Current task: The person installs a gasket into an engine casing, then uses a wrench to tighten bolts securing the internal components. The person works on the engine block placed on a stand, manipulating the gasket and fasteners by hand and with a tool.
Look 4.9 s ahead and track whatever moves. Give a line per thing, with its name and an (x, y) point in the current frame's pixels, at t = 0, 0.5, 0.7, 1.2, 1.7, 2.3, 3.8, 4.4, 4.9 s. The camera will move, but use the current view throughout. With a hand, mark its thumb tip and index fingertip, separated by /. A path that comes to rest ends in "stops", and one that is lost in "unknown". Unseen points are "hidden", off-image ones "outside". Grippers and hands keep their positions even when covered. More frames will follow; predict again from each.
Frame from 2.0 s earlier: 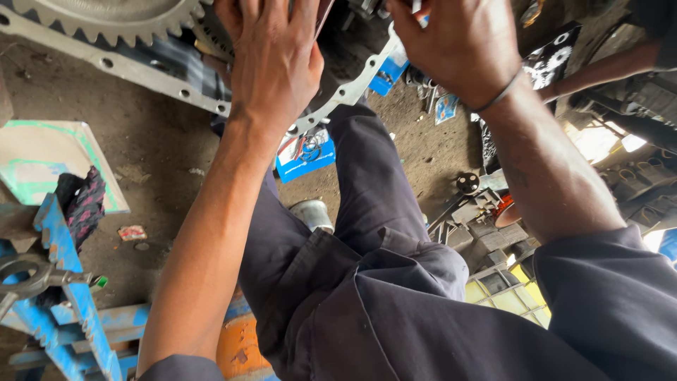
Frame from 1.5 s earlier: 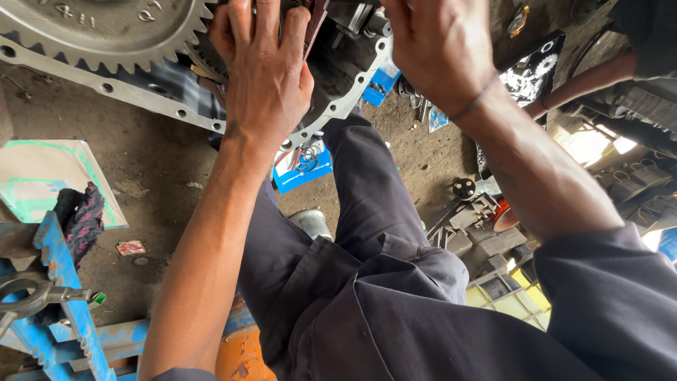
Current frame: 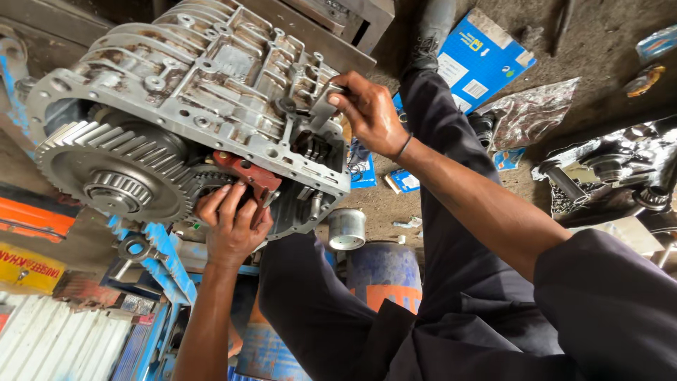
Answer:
red shift fork: (257, 177) (259, 175) (262, 178) (257, 178) (257, 182) (247, 170) (269, 161) (289, 157) (298, 150)
flat notched metal plate: (324, 108) (321, 107) (327, 84) (316, 101) (303, 118) (297, 105) (442, 102) (380, 199) (363, 190)
left hand: (264, 205)/(254, 202) (263, 208)/(255, 204) (264, 207)/(256, 204) (262, 211)/(252, 205) (258, 210)/(248, 204) (255, 209)/(243, 204) (263, 204)/(263, 186) (277, 182)/(277, 165) (286, 178)/(279, 162)
right hand: (330, 98)/(331, 88) (330, 92)/(334, 84) (317, 83)/(321, 79) (341, 55)/(338, 96) (312, 36)/(316, 85) (320, 29)/(324, 82) (489, 33)/(482, 75) (361, 140)/(370, 144) (344, 135)/(341, 142)

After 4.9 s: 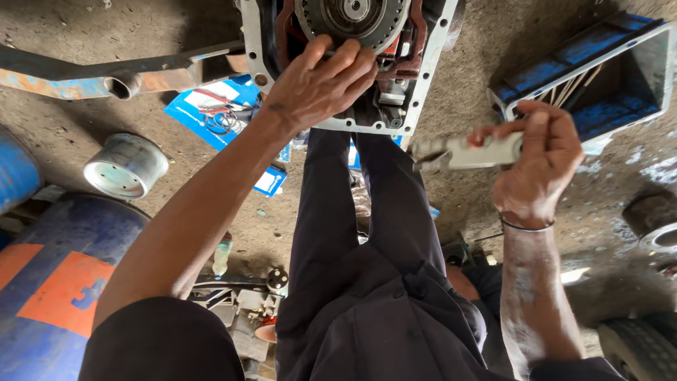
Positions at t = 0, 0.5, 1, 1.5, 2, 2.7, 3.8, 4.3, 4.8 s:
red shift fork: (391, 72) (372, 72) (341, 71) (375, 75) (369, 73) (370, 76) (375, 73) stops
flat notched metal plate: (468, 152) (478, 120) (471, 112) (498, 72) (475, 27) (475, 58) (402, 100) stops
left hand: (337, 75)/(368, 60) (342, 77)/(348, 64) (344, 98)/(302, 85) (345, 65)/(349, 54) (344, 61)/(346, 49) (342, 63)/(347, 52) (355, 70)/(357, 61) stops
right hand: (543, 111)/(517, 111) (386, 84)/(394, 66) (383, 79)/(389, 73) (564, 9)/(539, 3) outside (482, 88)/(504, 49) (412, 111)/(410, 96) (413, 106)/(410, 94) (410, 98)/(410, 89)

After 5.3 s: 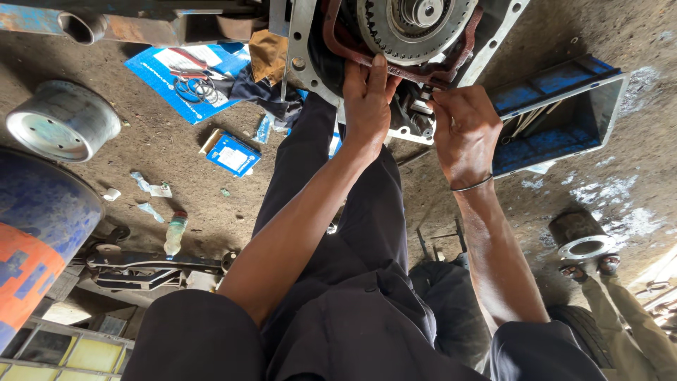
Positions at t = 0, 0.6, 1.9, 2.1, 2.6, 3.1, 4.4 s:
red shift fork: (397, 71) (397, 74) (375, 72) (377, 60) hidden hidden (374, 58)
large steel pivot bolt: hidden hidden hidden hidden hidden (416, 163) (496, 53)
left hand: (379, 59)/(383, 47) (379, 61)/(384, 62) (372, 66)/(361, 56) (365, 48)/(367, 38) (453, 88)/(444, 63) (467, 72)/(449, 49) (369, 39)/(362, 29)
right hand: (435, 101)/(438, 93) (434, 97)/(451, 92) (447, 129)/(445, 129) (426, 162)/(421, 164) (390, 155)/(388, 160) (420, 165)/(418, 165) (493, 72)/(511, 40)

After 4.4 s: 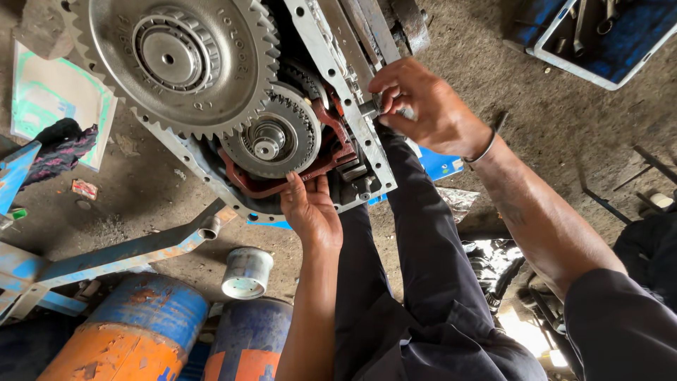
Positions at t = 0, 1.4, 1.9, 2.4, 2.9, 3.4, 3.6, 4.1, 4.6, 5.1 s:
red shift fork: (307, 175) (307, 176) (307, 176) (308, 176) (308, 175) (311, 178) (307, 180) (295, 193) (311, 191) (328, 190)
left hand: (288, 177)/(290, 164) (288, 179)/(291, 161) (287, 180)/(294, 160) (289, 178)/(293, 160) (291, 180)/(293, 161) (293, 180)/(299, 162) (289, 181)/(300, 162) (281, 195)/(297, 179) (335, 188)/(330, 172) (356, 189)/(357, 180)
right hand: (383, 118)/(372, 91) (382, 109)/(381, 107) (371, 93)/(379, 112) (386, 100)/(383, 99) (372, 78)/(385, 102) (372, 89)/(381, 109) (386, 97)/(390, 107) (487, 167)/(487, 180) (438, 177)/(441, 177) (477, 195)/(481, 190)

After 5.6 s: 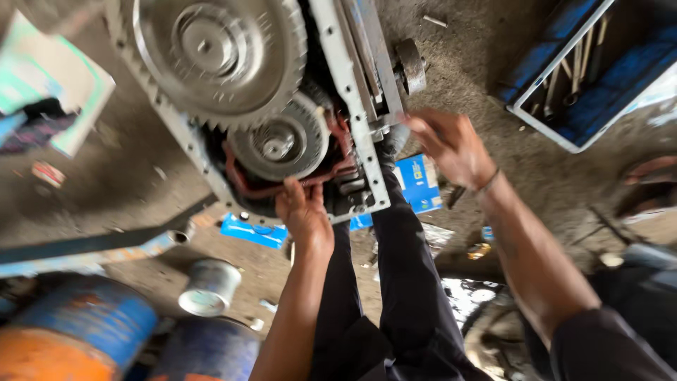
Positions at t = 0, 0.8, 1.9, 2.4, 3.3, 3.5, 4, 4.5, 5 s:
red shift fork: (305, 182) (284, 187) (288, 187) (284, 184) (278, 186) (279, 186) (284, 184) (283, 185) (274, 191)
large steel pivot bolt: (379, 126) (350, 126) hidden (345, 133) (335, 131) (344, 126) (312, 97) (215, 59) (220, 53)
large steel pivot bolt: hidden hidden hidden hidden (372, 146) (374, 145) (348, 125) (355, 118) (361, 112)
left hand: (289, 182)/(289, 178) (267, 187)/(265, 176) (268, 186)/(263, 174) (266, 183)/(262, 172) (261, 186)/(263, 176) (262, 187)/(263, 177) (267, 184)/(269, 175) (265, 185)/(265, 174) (262, 192)/(265, 184)
right hand: (415, 126)/(409, 122) (354, 144)/(363, 128) (365, 133)/(375, 124) (334, 141)/(340, 129) (340, 134)/(338, 127) (345, 136)/(341, 121) (327, 100)/(317, 85) (222, 81)/(235, 43) (373, 113)/(370, 100)

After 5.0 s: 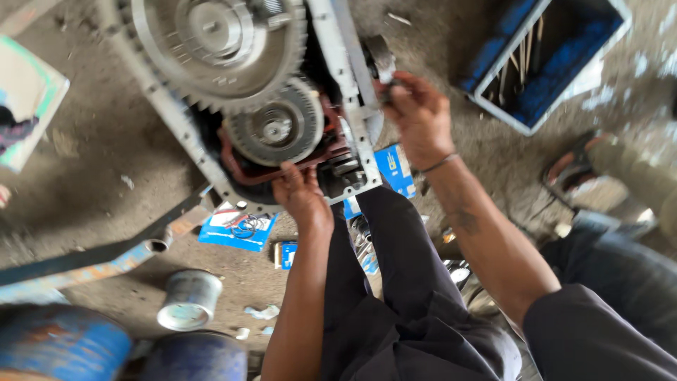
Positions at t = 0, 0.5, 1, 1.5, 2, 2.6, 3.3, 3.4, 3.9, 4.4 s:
red shift fork: (296, 167) (304, 169) (299, 168) (302, 171) (304, 170) (307, 169) (309, 170) stops
large steel pivot bolt: (385, 91) (365, 109) (373, 114) (373, 115) (369, 116) (377, 105) (361, 97) (375, 106) (379, 110) (373, 107)
left hand: (285, 167)/(286, 161) (289, 169)/(288, 155) (289, 169)/(287, 157) (290, 168)/(293, 160) (291, 169)/(292, 158) (289, 168)/(291, 157) (294, 169)/(296, 157) stops
right hand: (399, 91)/(396, 78) (374, 111)/(370, 100) (380, 111)/(375, 102) (388, 86)/(387, 121) (378, 92)/(380, 120) (386, 100)/(380, 111) (371, 90)/(374, 109) (391, 107)/(384, 105) (387, 110)/(382, 108) (382, 94)/(383, 117)

